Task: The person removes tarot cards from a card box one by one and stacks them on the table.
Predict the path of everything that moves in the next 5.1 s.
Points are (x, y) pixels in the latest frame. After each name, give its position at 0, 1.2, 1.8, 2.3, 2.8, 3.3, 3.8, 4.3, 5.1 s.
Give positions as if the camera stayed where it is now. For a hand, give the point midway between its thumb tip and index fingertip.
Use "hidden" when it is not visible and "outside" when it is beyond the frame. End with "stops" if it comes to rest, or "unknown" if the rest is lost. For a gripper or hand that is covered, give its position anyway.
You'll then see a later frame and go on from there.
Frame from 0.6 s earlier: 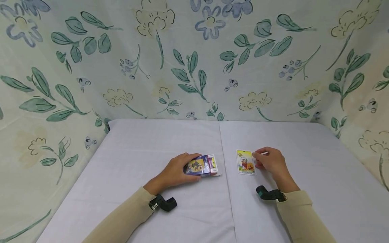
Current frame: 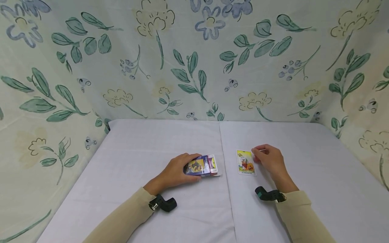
tarot card with red-robed figure: (210, 164) (210, 164) (210, 164) (212, 164) (215, 163) (217, 162) (220, 161) (227, 156) (241, 145)
right hand: (258, 150) (220, 162) (217, 169) (219, 168) (224, 166) (230, 164) (234, 161) (242, 155) (255, 145)

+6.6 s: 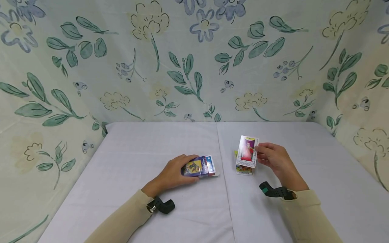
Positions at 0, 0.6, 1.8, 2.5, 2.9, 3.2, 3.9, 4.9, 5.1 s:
tarot card with red-robed figure: (247, 152) (245, 160) (243, 163) stops
right hand: (260, 146) (256, 153) (255, 157) (255, 157) (255, 157) (254, 157) (254, 157) (254, 155) (255, 154)

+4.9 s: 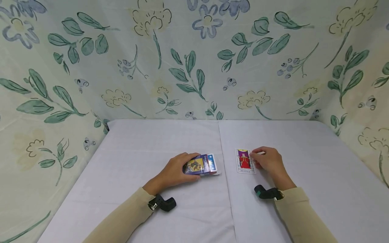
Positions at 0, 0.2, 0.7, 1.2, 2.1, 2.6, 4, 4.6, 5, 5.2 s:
right hand: (256, 154) (257, 153) (256, 154) (255, 153) (236, 151) (225, 157) (219, 166) (217, 168) (221, 167) (221, 166)

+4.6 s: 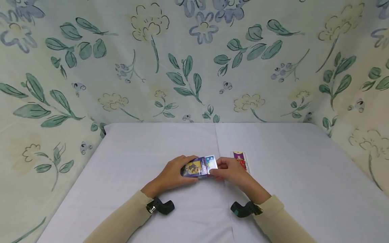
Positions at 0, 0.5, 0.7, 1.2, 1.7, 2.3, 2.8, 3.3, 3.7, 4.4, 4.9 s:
tarot card with yellow star: (210, 164) (212, 164) (213, 164) (212, 164) (216, 162) (223, 156) (230, 152) (237, 156) (242, 156) (243, 162) (242, 163)
right hand: (214, 170) (218, 168) (219, 168) (218, 170) (226, 166) (237, 157) (243, 151) (247, 149) (251, 148) (253, 154) (252, 157)

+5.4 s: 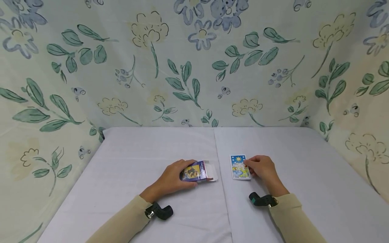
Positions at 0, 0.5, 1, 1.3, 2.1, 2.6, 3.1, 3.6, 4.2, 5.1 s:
right hand: (250, 163) (250, 163) (250, 163) (250, 164) (251, 163) (238, 157) (216, 161) (210, 168) (208, 171) (209, 171)

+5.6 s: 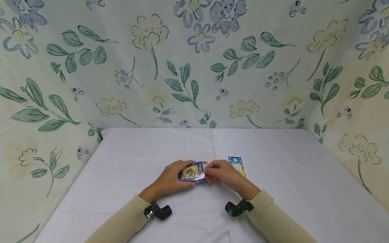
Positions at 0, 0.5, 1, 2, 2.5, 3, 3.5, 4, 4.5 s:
blue tarot card with gray-robed figure: hidden hidden hidden (206, 169) (207, 169) (208, 170) (210, 169) (213, 167) (221, 162)
right hand: (207, 171) (207, 170) (207, 171) (209, 172) (212, 170) (214, 169) (216, 171) (224, 167) (236, 161)

